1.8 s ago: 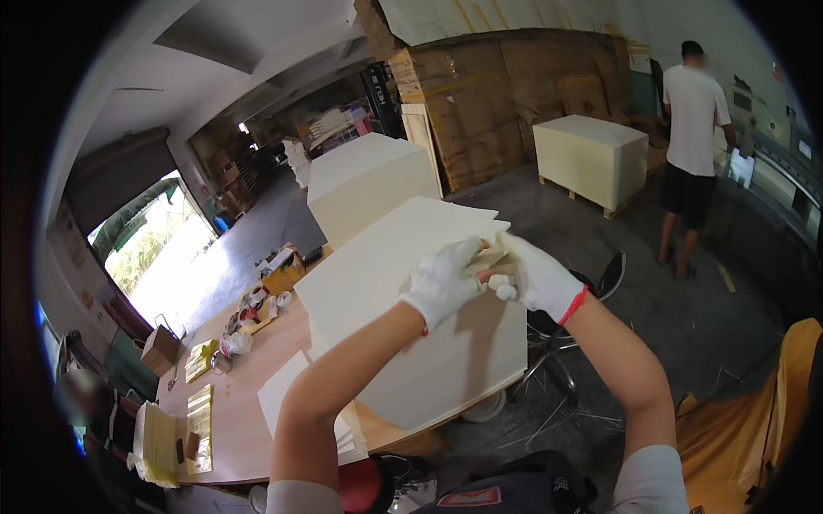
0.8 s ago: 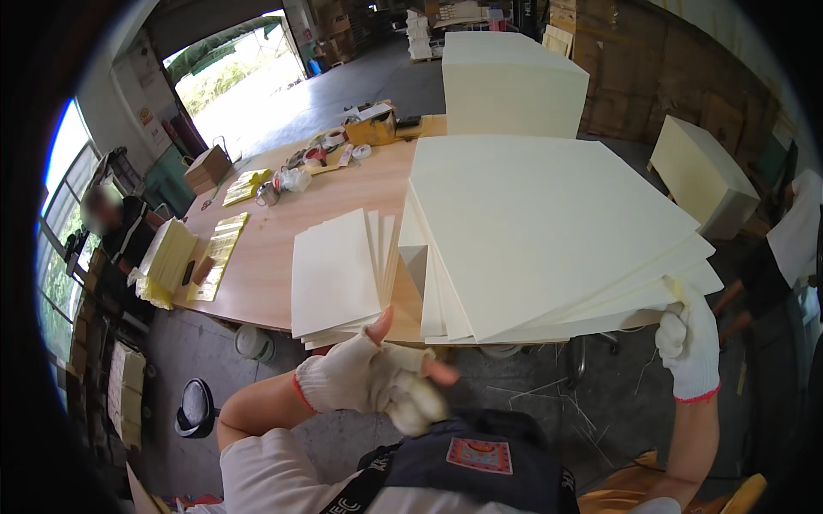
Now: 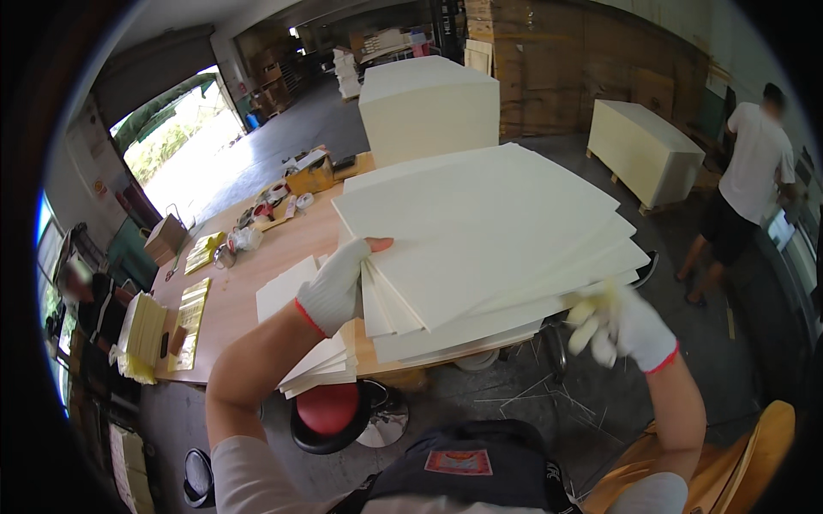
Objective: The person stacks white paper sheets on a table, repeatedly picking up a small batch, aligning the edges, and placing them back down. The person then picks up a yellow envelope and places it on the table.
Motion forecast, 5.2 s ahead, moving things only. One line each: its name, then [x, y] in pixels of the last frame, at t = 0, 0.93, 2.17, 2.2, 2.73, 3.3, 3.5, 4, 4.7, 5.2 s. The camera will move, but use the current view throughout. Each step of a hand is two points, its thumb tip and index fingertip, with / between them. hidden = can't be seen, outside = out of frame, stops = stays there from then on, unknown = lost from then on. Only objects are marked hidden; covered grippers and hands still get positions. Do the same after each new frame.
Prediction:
batch of white paper sheets: [469, 231] [266, 287] [279, 293] stops
batch of white paper sheets: hidden [447, 223] [445, 214] [447, 214] [453, 212] [453, 206] [454, 204] [451, 195] stops
left hand: [388, 242]/[400, 242] [272, 346]/[267, 342] [343, 312]/[332, 272] [357, 301]/[355, 260] [346, 289]/[337, 264] [340, 286]/[336, 264] [340, 286]/[336, 262] [500, 210]/[506, 200] [523, 217]/[533, 195] [530, 213]/[536, 187]
right hand: [606, 268]/[568, 299] [548, 226]/[535, 231] [530, 227]/[515, 236] [527, 227]/[511, 239] [580, 253]/[593, 233] [577, 234]/[585, 232] [575, 236]/[584, 229] [548, 219]/[576, 225] [572, 174]/[565, 199] [572, 175]/[566, 200]

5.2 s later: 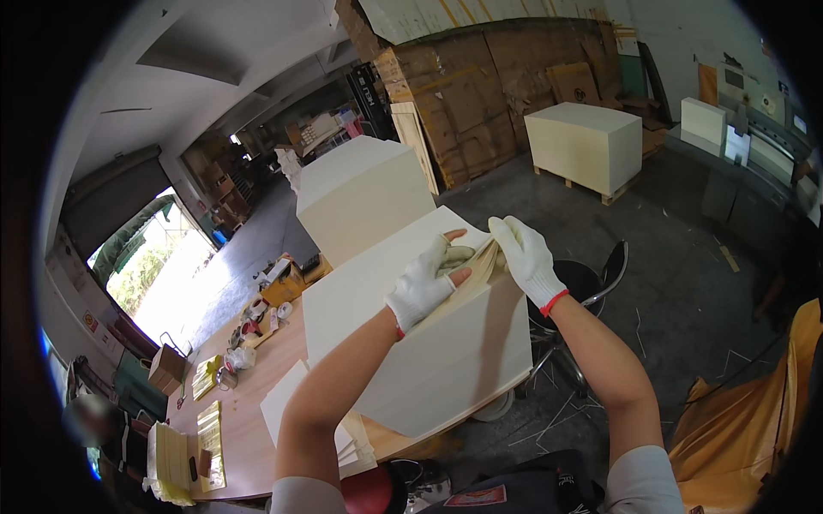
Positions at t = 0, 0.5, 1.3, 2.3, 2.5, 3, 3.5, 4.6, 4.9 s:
left hand: [467, 272]/[468, 244] [471, 281]/[470, 257] [475, 279]/[471, 260] [475, 281]/[474, 260] [476, 281]/[474, 258] [468, 283]/[480, 251] [473, 267]/[474, 244] [468, 274]/[477, 255] [476, 279]/[480, 260]
right hand: [494, 220]/[502, 244] [493, 221]/[505, 242] [492, 223]/[501, 241] [496, 226]/[504, 248] [496, 227]/[506, 247] [495, 267]/[522, 269] [485, 237]/[500, 247] [498, 232]/[497, 241] [499, 230]/[500, 243]

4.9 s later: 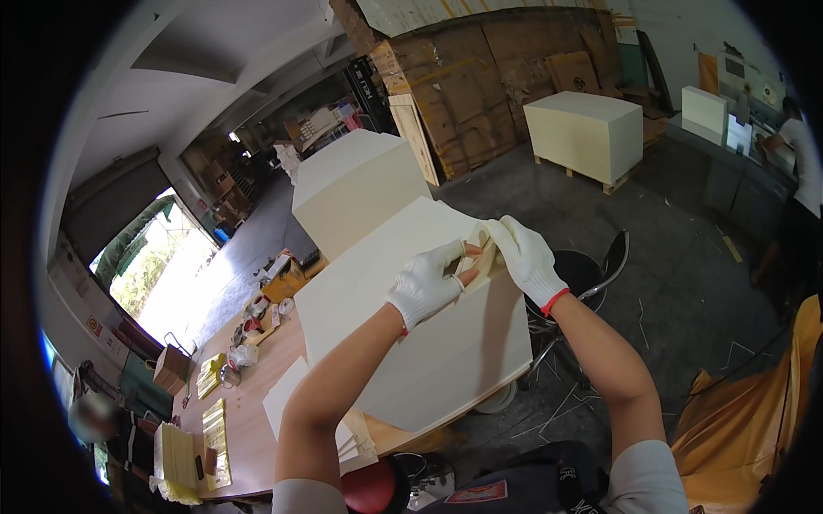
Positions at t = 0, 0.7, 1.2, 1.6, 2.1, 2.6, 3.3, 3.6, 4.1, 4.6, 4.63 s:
right hand: [493, 223]/[496, 235] [495, 222]/[497, 235] [498, 250]/[507, 243] [496, 228]/[498, 243] [503, 228]/[513, 242] [491, 263]/[513, 254] [494, 226]/[493, 237] stops

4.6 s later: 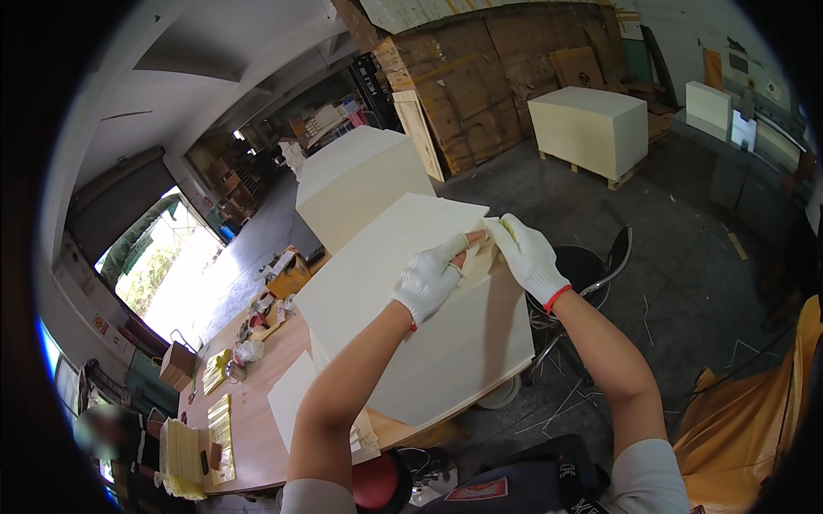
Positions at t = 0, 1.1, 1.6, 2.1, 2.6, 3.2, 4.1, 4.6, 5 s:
batch of white paper sheets: [386, 265] [386, 264] [383, 268] [394, 279] [433, 319] [275, 391] [314, 411] [287, 399] [287, 399]
left hand: [464, 256]/[475, 240] [478, 269]/[481, 250] [467, 266]/[475, 227] [400, 377]/[412, 361] [382, 395]/[391, 385] [302, 441]/[298, 438] [319, 450]/[322, 447] [404, 296]/[407, 267] [458, 271]/[461, 258]
right hand: [492, 225]/[494, 232] [497, 225]/[497, 232] [503, 214]/[486, 237] [461, 263]/[461, 270] [566, 254]/[554, 269] [440, 369]/[427, 365] [486, 352]/[471, 356] [533, 224]/[536, 236] [484, 252]/[512, 244]

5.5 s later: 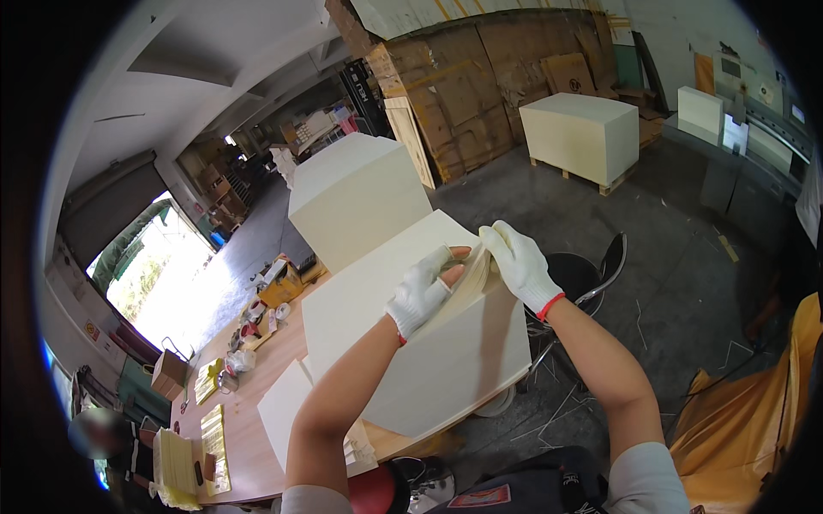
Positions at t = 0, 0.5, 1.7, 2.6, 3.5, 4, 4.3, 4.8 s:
left hand: [460, 275]/[463, 250] [459, 277]/[460, 248] [470, 280]/[468, 260] [465, 292]/[477, 257] [476, 286]/[475, 263] [469, 278]/[474, 258] [473, 286]/[476, 262] [467, 275]/[474, 261]
right hand: [486, 228]/[494, 246] [485, 232]/[491, 247] [487, 232]/[494, 244] [507, 244]/[525, 254] [491, 237]/[496, 249] stops

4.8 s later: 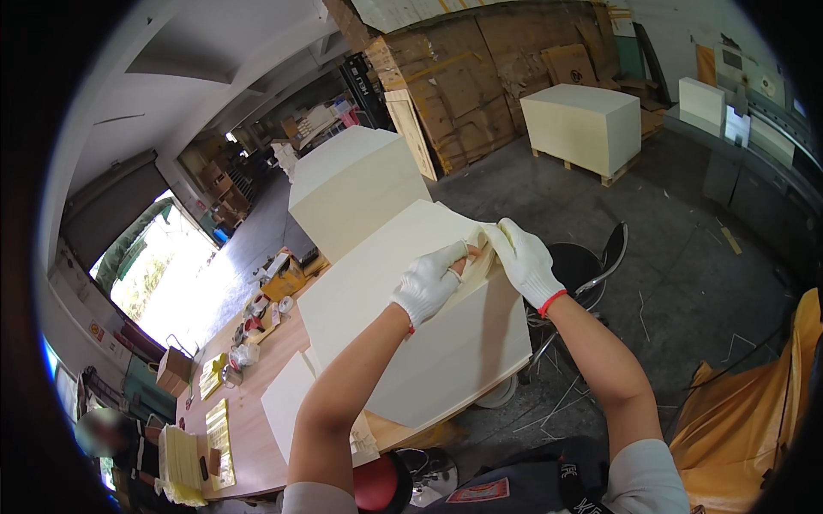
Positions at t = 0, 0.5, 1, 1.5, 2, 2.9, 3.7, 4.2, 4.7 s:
left hand: [465, 264]/[473, 250] [473, 270]/[478, 250] [473, 281]/[479, 253] [470, 269]/[477, 247] [466, 272]/[467, 249] [472, 275]/[473, 257] [469, 270]/[474, 251] [479, 280]/[478, 258] [467, 277]/[475, 248]
right hand: [490, 228]/[496, 239] [491, 227]/[495, 239] [493, 222]/[499, 243] [491, 263]/[515, 258] [489, 226]/[489, 240] [492, 229]/[492, 237] [492, 229]/[491, 237] [492, 230]/[495, 237] [503, 217]/[506, 226]

